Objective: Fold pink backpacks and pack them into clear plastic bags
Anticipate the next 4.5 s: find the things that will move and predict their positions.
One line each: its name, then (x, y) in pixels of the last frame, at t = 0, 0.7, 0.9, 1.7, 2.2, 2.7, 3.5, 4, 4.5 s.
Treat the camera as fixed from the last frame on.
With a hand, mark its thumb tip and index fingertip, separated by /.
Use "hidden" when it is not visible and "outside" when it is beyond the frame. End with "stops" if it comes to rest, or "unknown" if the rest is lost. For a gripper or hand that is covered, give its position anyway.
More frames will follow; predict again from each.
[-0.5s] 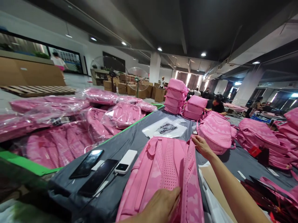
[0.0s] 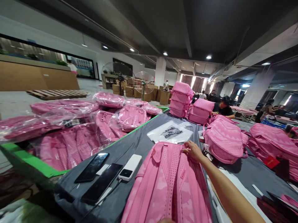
pink camouflage backpack: (168, 189) (166, 197) (167, 200) (171, 212) (173, 196) (173, 183) (171, 189) (171, 182) (172, 186)
right hand: (181, 147)/(184, 145) (181, 154)/(181, 148) (182, 157)/(181, 150) (182, 158)/(182, 159) (180, 154)/(177, 152) (159, 146)/(160, 145) (174, 171)/(171, 164) (176, 167)/(172, 166) outside

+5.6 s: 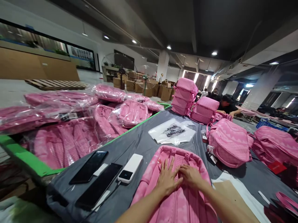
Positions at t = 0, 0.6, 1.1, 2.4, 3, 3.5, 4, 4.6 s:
pink camouflage backpack: (176, 189) (172, 180) (172, 180) (171, 180) (176, 182) (176, 191) stops
clear plastic bag with printed text: (172, 131) (172, 131) (171, 131) (171, 133) (168, 132) (181, 174) (177, 190) (175, 184)
left hand: (184, 180)/(182, 164) (183, 185)/(180, 166) (183, 185)/(180, 166) (183, 185)/(181, 166) (184, 173)/(183, 165) (155, 196)/(155, 182) (130, 190)/(139, 179) (143, 205)/(143, 193)
right hand: (182, 171)/(178, 167) (174, 143)/(173, 141) (174, 144)/(175, 144) (177, 135)/(180, 139) (184, 131)/(190, 138) (157, 166)/(164, 178) (168, 194)/(166, 192) (200, 191)/(199, 188)

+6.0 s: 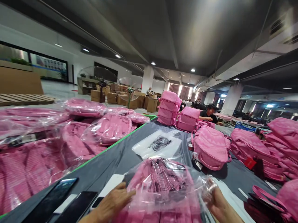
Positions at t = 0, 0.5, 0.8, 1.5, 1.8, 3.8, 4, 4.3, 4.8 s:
pink camouflage backpack: (161, 201) (161, 201) (161, 201) (161, 201) (161, 201) outside outside outside outside
clear plastic bag with printed text: (165, 183) (167, 156) (167, 168) (170, 175) (175, 157) outside outside outside outside

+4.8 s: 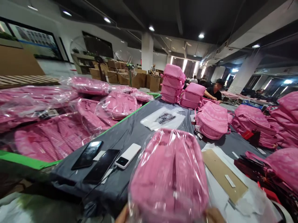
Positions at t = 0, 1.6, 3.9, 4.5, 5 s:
pink camouflage backpack: (170, 173) (175, 147) (175, 147) (174, 143) (173, 142)
clear plastic bag with printed text: (169, 178) (166, 159) (172, 156) (171, 153) (173, 152)
thin white paper sheet: hidden outside (207, 203) stops
left hand: (142, 189)/(140, 183) (188, 217)/(194, 217) (205, 192)/(207, 182) (174, 178)/(181, 169) (173, 166)/(177, 160)
right hand: (197, 189)/(196, 197) outside (214, 197)/(215, 186) (220, 202)/(224, 207) (182, 169)/(181, 157)

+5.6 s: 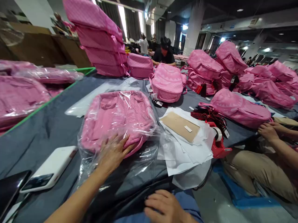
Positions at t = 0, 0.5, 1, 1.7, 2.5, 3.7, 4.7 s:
thin white paper sheet: (167, 147) (167, 150) (159, 148) (160, 160) (165, 146) hidden hidden
stack of white papers with brown cardboard: (184, 135) (184, 135) (186, 135) (184, 133) (183, 130) (186, 124) (186, 125)
left hand: (125, 148)/(131, 142) (180, 162)/(187, 155) (142, 167)/(150, 156) (168, 168)/(175, 154) (171, 164)/(175, 153) (181, 139)/(184, 133) (176, 172)/(179, 160)
right hand: outside/(140, 217) (196, 178)/(186, 173) (186, 166)/(180, 159) (180, 159)/(177, 153) (184, 145)/(182, 134) (188, 133)/(181, 131) (186, 141)/(181, 137)

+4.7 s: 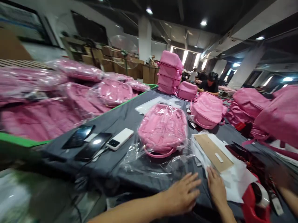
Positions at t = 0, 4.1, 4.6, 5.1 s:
pink camouflage backpack: (163, 129) (165, 145) (160, 146) (161, 146)
clear plastic bag with printed text: (162, 139) (159, 165) (156, 163) (157, 158)
left hand: (192, 204)/(199, 193) (96, 187)/(99, 176) unknown
right hand: (210, 177)/(205, 169) (205, 190)/(205, 186) (209, 220)/(213, 206) (212, 189)/(204, 193)

